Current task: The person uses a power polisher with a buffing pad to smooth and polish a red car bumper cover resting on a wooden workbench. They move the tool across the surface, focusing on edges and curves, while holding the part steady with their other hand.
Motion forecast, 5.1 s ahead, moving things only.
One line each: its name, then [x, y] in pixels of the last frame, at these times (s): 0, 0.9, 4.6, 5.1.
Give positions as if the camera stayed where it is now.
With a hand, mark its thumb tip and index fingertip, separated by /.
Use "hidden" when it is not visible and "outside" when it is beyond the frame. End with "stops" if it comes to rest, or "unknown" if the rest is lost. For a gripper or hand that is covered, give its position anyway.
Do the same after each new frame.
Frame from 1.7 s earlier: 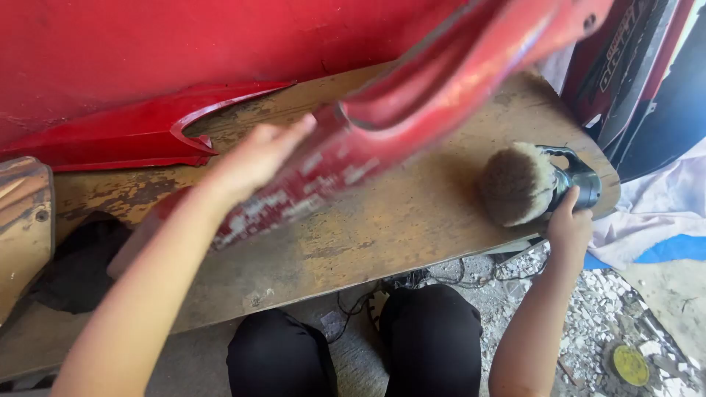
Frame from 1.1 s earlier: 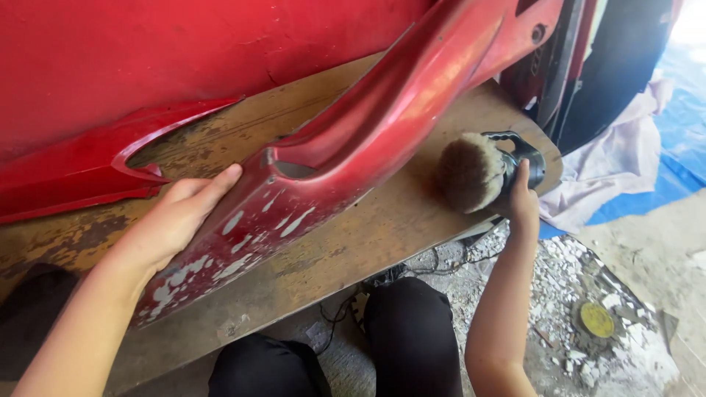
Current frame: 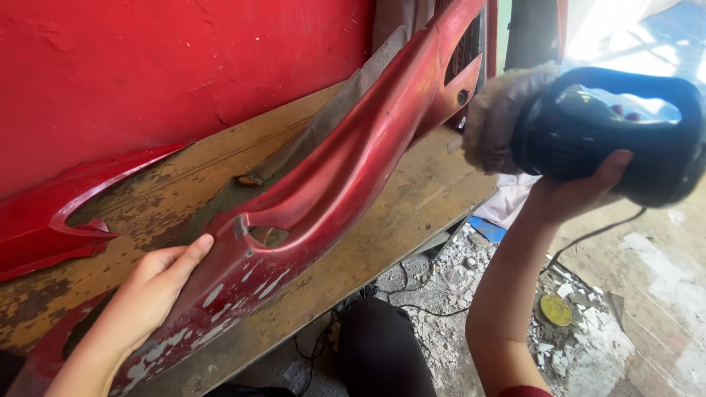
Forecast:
faded red plastic bumper cover: [298, 226] [292, 251] hidden hidden
black power polisher with wool pad: [585, 130] [536, 99] [578, 67] [572, 112]
left hand: [205, 241]/[222, 267] [202, 270]/[213, 289] unknown
right hand: [624, 156]/[640, 120] [551, 111]/[570, 85] [610, 79]/[641, 62] [587, 140]/[609, 103]

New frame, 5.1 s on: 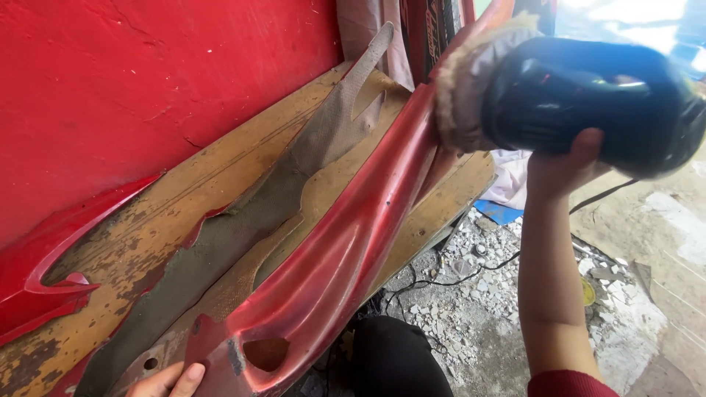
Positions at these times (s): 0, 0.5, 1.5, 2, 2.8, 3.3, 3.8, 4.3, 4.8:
faded red plastic bumper cover: hidden [286, 315] [290, 297] [293, 296] [295, 296] [302, 301] [309, 307] [312, 301] [298, 281]
black power polisher with wool pad: [574, 99] [537, 133] [537, 145] [545, 135] [507, 162] [504, 122] [503, 113] [478, 103] [473, 105]
right hand: [592, 135]/[616, 87] [551, 172]/[577, 124] [556, 186]/[581, 139] [561, 170]/[589, 129] [532, 202]/[559, 140] [534, 164]/[547, 95] [553, 142]/[569, 81] [512, 103]/[541, 64] [508, 102]/[543, 57]

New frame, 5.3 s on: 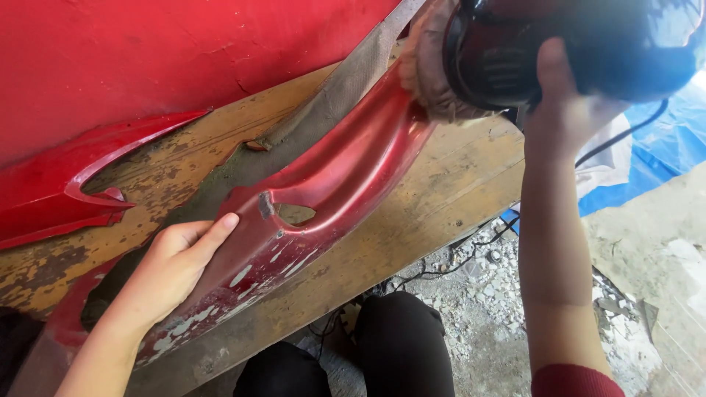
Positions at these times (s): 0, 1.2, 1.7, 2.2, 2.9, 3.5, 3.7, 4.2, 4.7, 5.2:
faded red plastic bumper cover: [325, 201] [319, 206] [318, 202] [316, 202] [322, 215] [326, 216] [323, 217] [323, 233] [313, 244] [269, 254]
black power polisher with wool pad: [546, 50] [525, 123] [522, 153] [500, 186] [510, 187] [483, 139] [446, 123] [385, 113] [357, 124] [297, 168]
left hand: [229, 220]/[242, 246] [226, 221]/[240, 245] [221, 218]/[238, 242] [220, 217]/[235, 244] [228, 233]/[238, 253] [239, 235]/[236, 266] [238, 236]/[236, 263] [241, 247]/[237, 274] [238, 252]/[243, 270] [241, 232]/[246, 260]
right hand: [555, 55]/[620, 24] [571, 179]/[578, 94] [566, 209]/[564, 110] [539, 257]/[564, 161] [558, 258]/[564, 151] [543, 183]/[557, 103] [473, 153]/[517, 88] [376, 107]/[405, 56] [352, 112]/[372, 54] [349, 186]/[339, 83]

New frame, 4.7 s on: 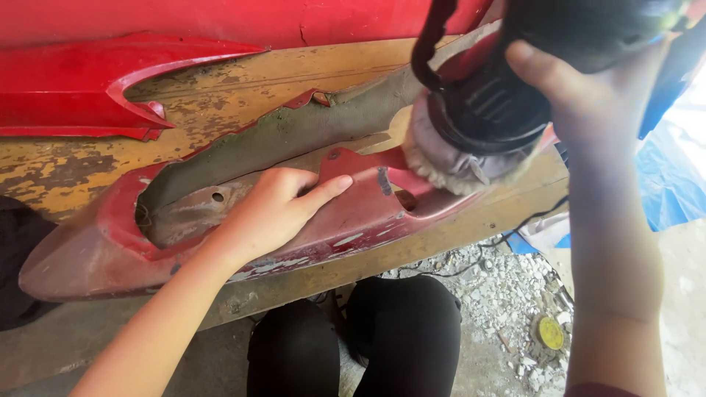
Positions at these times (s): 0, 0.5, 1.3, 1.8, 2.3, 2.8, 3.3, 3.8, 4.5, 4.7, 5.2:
faded red plastic bumper cover: [419, 193] [362, 196] [443, 107] [421, 110] [423, 116] [414, 104] [419, 113] [418, 117] [410, 119] [399, 106] [405, 112]
black power polisher with wool pad: [513, 83] [504, 100] [444, 237] [403, 269] [434, 263] [468, 238] [494, 219] [501, 213] [454, 261] [449, 245] [452, 252]
left hand: [346, 184]/[327, 207] [348, 166]/[326, 199] [334, 142]/[322, 168] [344, 119]/[318, 159] [343, 123]/[323, 159] [332, 122]/[310, 163] [331, 121]/[314, 162] [331, 123]/[313, 163] [343, 126]/[312, 173] [341, 124]/[322, 166] [351, 127]/[327, 170]
right hand: [522, 67]/[562, 16] [624, 115]/[597, 23] [455, 270]/[520, 248] [446, 310]/[482, 306] [431, 309]/[512, 300] [484, 306]/[543, 272] [482, 288]/[583, 249] [505, 284]/[558, 221] [478, 336]/[534, 285] [465, 328]/[559, 287] [446, 271]/[519, 276]

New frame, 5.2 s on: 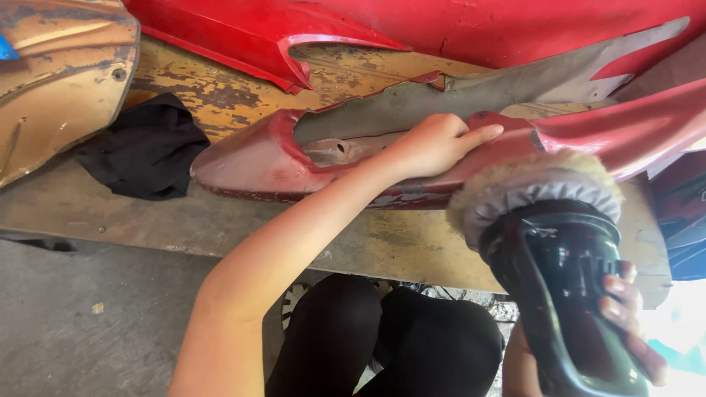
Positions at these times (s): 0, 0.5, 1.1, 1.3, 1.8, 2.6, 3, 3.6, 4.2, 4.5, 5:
faded red plastic bumper cover: [557, 138] [545, 142] [555, 146] [552, 148] [549, 147] [556, 157] [549, 185] [468, 227] [471, 249] [476, 245] [476, 245]
black power polisher with wool pad: [557, 276] [532, 276] [477, 287] [447, 285] [429, 290] [394, 301] [464, 316] [553, 312] [599, 257] [619, 259] [666, 259]
left hand: [498, 131]/[448, 162] [503, 128]/[451, 157] [502, 126]/[457, 158] [497, 128]/[456, 157] [500, 126]/[474, 155] [499, 135]/[474, 162] [493, 169]/[457, 187] [461, 236]/[432, 241] [458, 247]/[426, 244] [449, 241]/[415, 237] [447, 243]/[417, 239]
right hand: [542, 291]/[627, 321] [549, 317]/[552, 296] [456, 330]/[527, 340] [435, 338]/[475, 342] [455, 335]/[459, 346] [411, 331]/[414, 345] [501, 367]/[521, 360] [559, 354]/[635, 318] [596, 264]/[647, 258] [604, 264]/[682, 261] [658, 261]/[695, 263]

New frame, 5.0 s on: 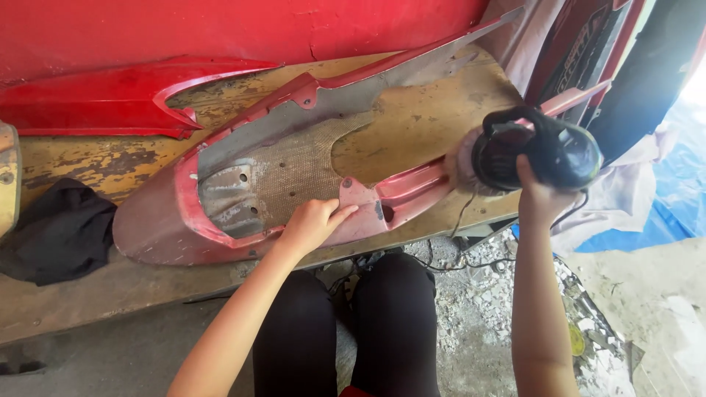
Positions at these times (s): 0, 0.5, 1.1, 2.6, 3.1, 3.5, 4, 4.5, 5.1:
faded red plastic bumper cover: [381, 204] [377, 204] [385, 221] [393, 196] [407, 185] [343, 184] [345, 181] [397, 199] [386, 194]
black power polisher with wool pad: [527, 154] [552, 142] [575, 151] [558, 145] [565, 116] [573, 126] [571, 141] [551, 149] [531, 156]
left hand: [354, 211]/[333, 219] [355, 207]/[334, 216] [358, 225]/[333, 233] [549, 84]/[550, 102] [552, 52]/[539, 81] [577, 65]/[583, 81] [564, 79]/[568, 97] [537, 90]/[533, 113] [512, 104]/[515, 120]
right hand: [521, 158]/[549, 148] [552, 149]/[594, 137] [607, 146]/[620, 137] [523, 155]/[583, 120] [531, 127]/[581, 89] [546, 135]/[594, 103] [538, 151]/[578, 115] [520, 158]/[575, 122] [497, 163]/[553, 127]

